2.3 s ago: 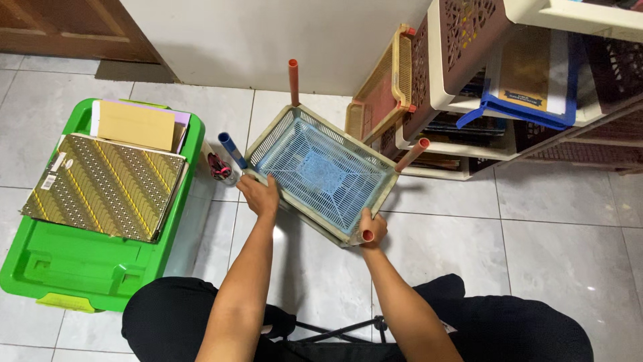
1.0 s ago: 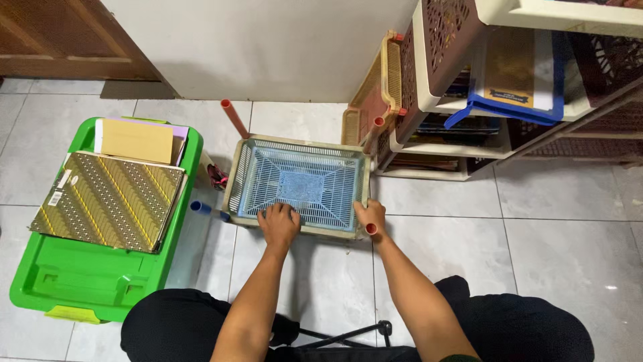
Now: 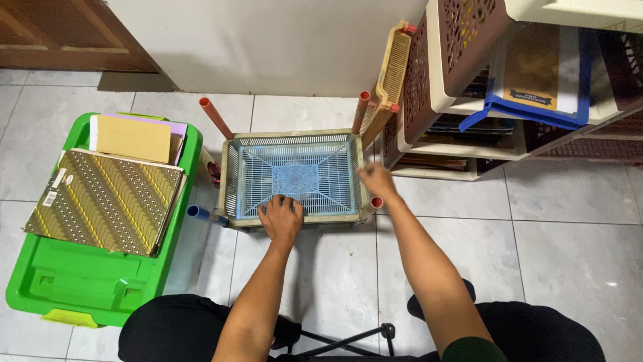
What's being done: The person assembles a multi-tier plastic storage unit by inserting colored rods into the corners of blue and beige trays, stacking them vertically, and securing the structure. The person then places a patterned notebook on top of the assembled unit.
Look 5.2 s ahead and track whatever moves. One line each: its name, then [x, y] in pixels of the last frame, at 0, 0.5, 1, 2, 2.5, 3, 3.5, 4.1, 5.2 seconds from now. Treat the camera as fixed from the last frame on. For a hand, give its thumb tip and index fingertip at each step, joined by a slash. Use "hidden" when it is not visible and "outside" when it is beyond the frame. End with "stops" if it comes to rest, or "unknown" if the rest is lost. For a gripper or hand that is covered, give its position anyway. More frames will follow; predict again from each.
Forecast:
blue tray rack with corner rods: [295, 179] [290, 174] [294, 180] [312, 180] [312, 180] [312, 180] [312, 180] [312, 180] [379, 135]
pink and beige plastic tray: [388, 85] [385, 77] [387, 62] outside outside [285, 43] [295, 98] [288, 122] [283, 128]
left hand: [294, 203]/[290, 200] [294, 201]/[290, 200] [304, 205]/[294, 204] [333, 192]/[319, 188] [290, 153]/[291, 153] [158, 102]/[162, 105] [189, 120]/[190, 106] [331, 72]/[317, 36] [344, 47]/[342, 37]
right hand: [360, 168]/[364, 164] [375, 107]/[390, 96] [384, 100]/[397, 84] [438, 57]/[468, 11] [429, 68]/[464, 36] [422, 97]/[429, 87] [426, 68]/[412, 65] [391, 52]/[380, 47] [372, 88]/[384, 63]

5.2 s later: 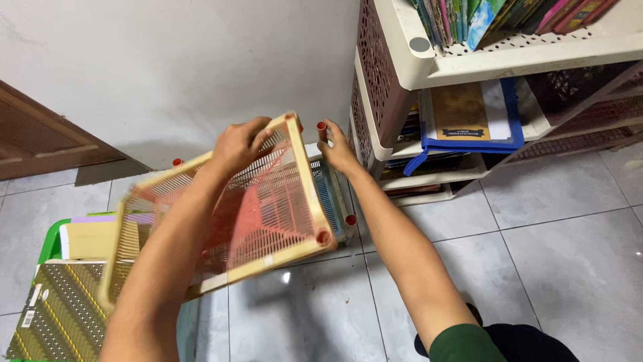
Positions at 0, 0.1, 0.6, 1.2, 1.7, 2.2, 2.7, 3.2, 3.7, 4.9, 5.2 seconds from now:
blue tray rack with corner rods: [323, 199] [325, 204] [324, 224] [344, 267] [351, 287] [353, 292] [350, 301] [345, 314] [232, 297] [287, 288] [274, 284]
pink and beige plastic tray: [231, 213] [219, 214] [217, 218] [226, 260] [230, 274] [240, 273] [240, 269] [247, 248] [263, 229] [268, 195] [265, 182]
left hand: [272, 130]/[270, 119] [276, 138]/[274, 130] [281, 155]/[276, 148] [290, 199]/[285, 187] [294, 209]/[290, 197] [296, 204]/[295, 193] [298, 201]/[299, 192] [307, 187]/[307, 174] [283, 233]/[283, 219] [229, 228]/[213, 209] [210, 242]/[214, 222]
right hand: [320, 144]/[326, 120] [321, 145]/[327, 121] [314, 153]/[316, 143] [311, 196]/[313, 173] [315, 207]/[317, 183] [319, 210]/[319, 185] [324, 206]/[323, 184] [327, 195]/[331, 175] [353, 199]/[360, 186] [351, 225]/[357, 218] [341, 232]/[350, 227]

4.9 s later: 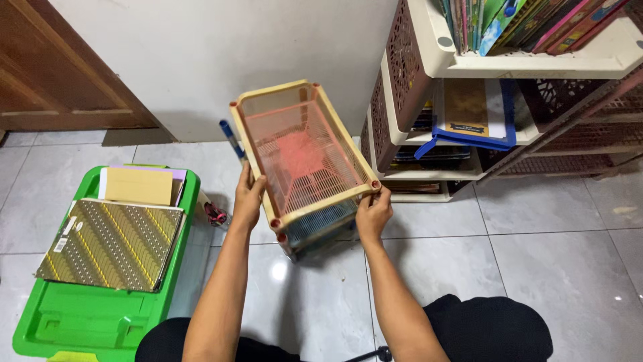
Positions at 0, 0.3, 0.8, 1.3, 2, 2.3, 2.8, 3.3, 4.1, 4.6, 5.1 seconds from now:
blue tray rack with corner rods: [316, 219] [309, 211] [303, 221] [309, 235] [312, 237] [312, 238] [310, 238] [310, 241] [314, 241] [308, 239] [309, 238]
pink and beige plastic tray: [301, 154] [302, 141] [299, 141] [307, 151] [312, 152] [310, 153] [312, 145] [311, 151] [311, 144] [307, 143] [304, 148]
left hand: [264, 178]/[250, 163] [248, 184]/[251, 172] [239, 193]/[236, 172] [246, 189]/[237, 171] [246, 188]/[238, 175] [247, 189]/[238, 176] [247, 191]/[238, 176] [247, 194]/[238, 176] [250, 197]/[238, 172] [249, 190]/[240, 167] [241, 184]/[234, 152]
right hand: [369, 189]/[375, 184] [360, 194]/[368, 191] [358, 182]/[367, 183] [366, 174]/[374, 174] [376, 156]/[376, 151] [376, 157]/[373, 147] [380, 160]/[376, 154] [382, 161]/[377, 155] [386, 167]/[378, 155] [387, 164]/[378, 155] [384, 158]/[374, 149]

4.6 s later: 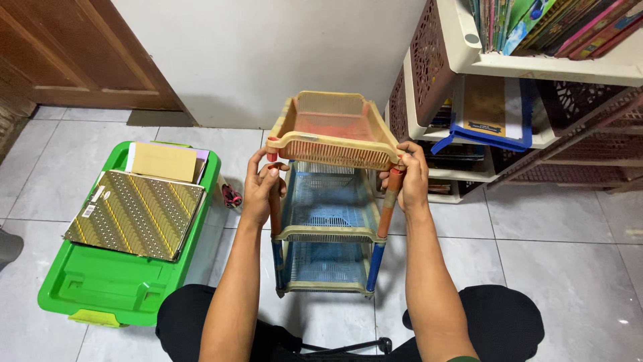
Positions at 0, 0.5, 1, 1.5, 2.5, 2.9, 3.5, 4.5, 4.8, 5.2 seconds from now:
blue tray rack with corner rods: [327, 221] [328, 220] [335, 214] [345, 218] [347, 218] [349, 217] [350, 218] [333, 212] [320, 216] [316, 220]
left hand: [275, 170]/[268, 148] [270, 163]/[265, 133] [270, 144]/[270, 127] [373, 143]/[377, 120] [400, 136]/[395, 126] [401, 136]/[396, 127] [399, 143]/[398, 139] [271, 137]/[264, 128] [262, 140]/[267, 139] [262, 143]/[276, 151]
right hand: [408, 155]/[399, 146] [405, 149]/[395, 141] [405, 138]/[392, 131] [401, 143]/[394, 128] [398, 152]/[401, 134] [398, 152]/[402, 133] [403, 161]/[411, 137] [376, 136]/[378, 121] [285, 143]/[278, 126] [285, 141]/[271, 135]

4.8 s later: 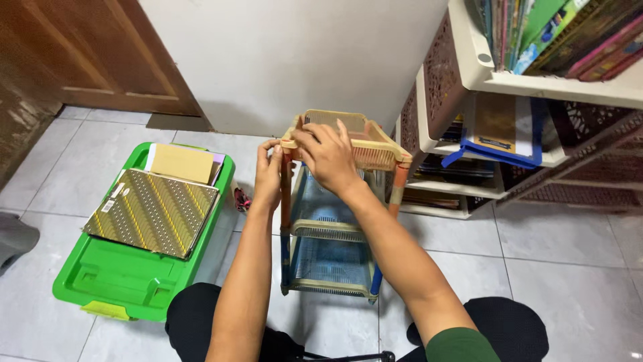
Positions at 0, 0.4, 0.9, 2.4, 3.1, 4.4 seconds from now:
blue tray rack with corner rods: [330, 222] [326, 226] [324, 227] [334, 218] [349, 230] [347, 233]
left hand: [277, 147]/[282, 146] [277, 150]/[290, 158] [276, 150]/[289, 159] [276, 143]/[279, 151] [402, 175]/[397, 137] [400, 180]/[392, 145]
right hand: [300, 151]/[294, 134] [300, 149]/[287, 142] [297, 149]/[287, 141] [379, 147]/[390, 133] [407, 142]/[383, 146] [397, 151]/[381, 154]

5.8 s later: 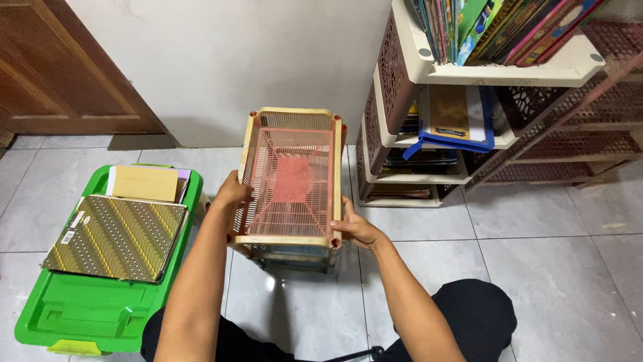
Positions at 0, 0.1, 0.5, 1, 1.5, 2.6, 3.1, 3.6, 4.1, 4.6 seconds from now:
blue tray rack with corner rods: [293, 253] [288, 257] [281, 258] [309, 238] [303, 224] [293, 208] [260, 210] [302, 209] [293, 214] [292, 212]
pink and beige plastic tray: [291, 179] [291, 180] [287, 180] [286, 185] [289, 174] [280, 145] [264, 150] [273, 147] [283, 149] [279, 143]
left hand: [254, 185]/[250, 168] [250, 185]/[245, 170] [245, 175]/[243, 160] [250, 164]/[241, 151] [231, 163]/[204, 150] [309, 181]/[302, 179] [309, 195]/[296, 196] [291, 210]/[285, 202] [265, 205]/[244, 192] [255, 198]/[243, 200]
right hand: [333, 221]/[335, 194] [335, 212]/[332, 199] [351, 158]/[362, 133] [359, 169]/[366, 161] [362, 173]/[372, 171] [321, 192]/[336, 191] [328, 184]/[328, 184] [327, 168]/[339, 151] [328, 192]/[340, 181] [330, 190]/[333, 182]

